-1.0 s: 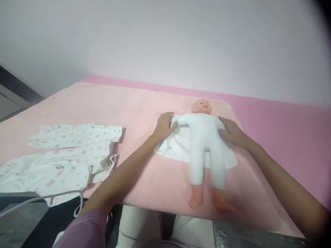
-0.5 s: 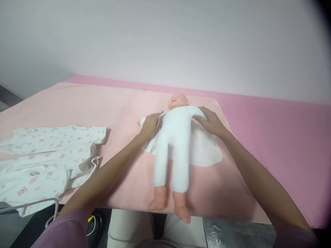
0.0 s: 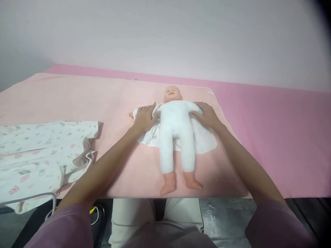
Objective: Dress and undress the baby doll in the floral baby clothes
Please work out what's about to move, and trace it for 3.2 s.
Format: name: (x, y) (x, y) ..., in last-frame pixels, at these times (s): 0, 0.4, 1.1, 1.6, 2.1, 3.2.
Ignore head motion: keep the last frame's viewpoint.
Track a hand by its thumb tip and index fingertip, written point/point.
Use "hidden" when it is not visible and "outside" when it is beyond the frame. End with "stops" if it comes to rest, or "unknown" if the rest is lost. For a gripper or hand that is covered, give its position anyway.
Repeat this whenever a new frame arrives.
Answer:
left hand: (159, 111)/(156, 103) (184, 104)/(184, 98) (200, 111)/(195, 109) (198, 109)/(190, 108) (198, 111)/(190, 109) (191, 112)/(197, 108)
right hand: (191, 111)/(191, 104) (192, 115)/(194, 106) (203, 113)/(208, 115) (187, 123)/(193, 123) (199, 117)/(202, 118) (196, 110)/(198, 115)

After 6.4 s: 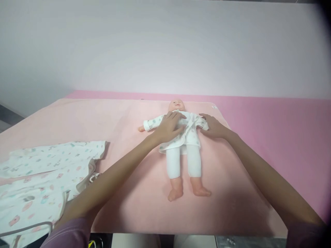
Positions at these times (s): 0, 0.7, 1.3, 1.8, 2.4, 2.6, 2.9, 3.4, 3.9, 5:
floral baby shirt: (183, 132) (185, 131) (183, 130) (182, 129) (179, 130) (178, 131) (178, 133) (180, 128) (182, 131) (153, 155)
left hand: (185, 125)/(185, 120) (192, 121)/(194, 111) (181, 111)/(183, 105) (183, 113)/(180, 110) (174, 149)/(173, 144) (168, 144)/(168, 143) (169, 150)/(169, 145) (167, 134)/(166, 138) (150, 134)/(146, 127) unknown
right hand: (199, 129)/(199, 115) (208, 128)/(207, 121) (208, 128)/(207, 121) (207, 128)/(207, 121) (185, 147)/(187, 144) (188, 145)/(187, 145) (188, 149)/(187, 146) (197, 137)/(197, 134) (214, 130)/(216, 125) outside

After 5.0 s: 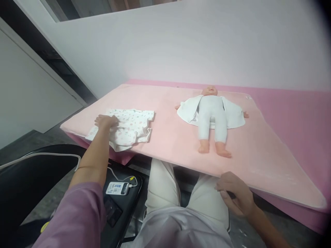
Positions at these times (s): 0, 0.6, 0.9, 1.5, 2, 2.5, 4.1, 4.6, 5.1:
floral baby pants: hidden (127, 112) (210, 111) (223, 118) (224, 113) (216, 111) (232, 101) (237, 93) (220, 120)
right hand: (223, 189)/(217, 190) (228, 187)/(223, 184) (236, 152)/(265, 125) (287, 67)/(282, 80) (261, 80)/(263, 82) (231, 93)/(229, 96) (243, 82)/(233, 84) (260, 69)/(255, 95) (233, 109)/(229, 104)

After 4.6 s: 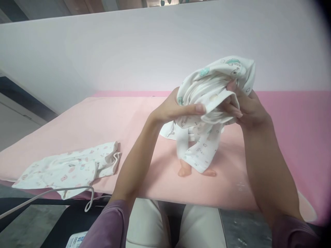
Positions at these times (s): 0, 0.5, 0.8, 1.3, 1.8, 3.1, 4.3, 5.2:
floral baby pants: (211, 103) (204, 135) (194, 174) (191, 176) (193, 170) (195, 160) (195, 160) (196, 157)
left hand: (208, 106)/(204, 91) (210, 141)/(202, 127) (181, 164)/(182, 160) (180, 168)/(182, 172) (179, 160)/(178, 161) (203, 140)/(197, 143) (201, 141)/(198, 143) (199, 149)/(202, 142)
right hand: (228, 82)/(229, 112) (207, 131)/(202, 123) (192, 162)/(189, 160) (189, 168)/(189, 163) (191, 165)/(186, 153) (204, 154)/(196, 154) (204, 160)/(192, 149) (204, 145)/(197, 146)

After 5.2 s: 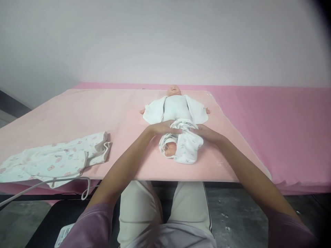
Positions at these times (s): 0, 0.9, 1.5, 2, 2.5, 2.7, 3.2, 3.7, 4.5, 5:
floral baby pants: (183, 141) (182, 141) (183, 140) (183, 139) (181, 137) (181, 139) (190, 151) (186, 149) (184, 142) (178, 141)
left hand: (184, 134)/(188, 129) (185, 132)/(186, 129) (186, 134)/(186, 132) (183, 139)/(180, 137) (187, 141)/(188, 133) (186, 137)/(187, 135) (183, 148)/(193, 143) (183, 145)/(188, 138) (184, 148)/(183, 138) (173, 130)/(162, 132)
right hand: (188, 130)/(184, 133) (190, 135)/(182, 134) (193, 145)/(181, 138) (192, 140)/(184, 139) (188, 138)/(181, 130) (186, 135)/(184, 131) (197, 156)/(198, 149) (193, 152)/(193, 146) (189, 127)/(187, 135) (180, 122)/(191, 128)

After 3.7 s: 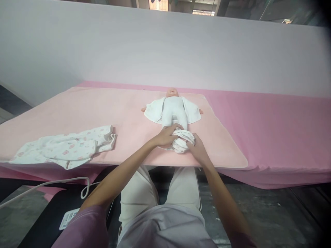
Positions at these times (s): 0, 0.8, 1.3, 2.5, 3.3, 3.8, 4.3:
floral baby pants: (181, 141) (179, 134) (175, 133) (175, 126) (175, 124) (174, 121) (171, 123)
left hand: (178, 136)/(183, 131) (179, 138)/(178, 131) (170, 124)/(161, 126) (163, 106)/(165, 112) (164, 103)/(166, 109) (169, 99)/(166, 104) unknown
right hand: (186, 142)/(186, 138) (183, 121)/(182, 128) (176, 118)/(186, 124) unknown

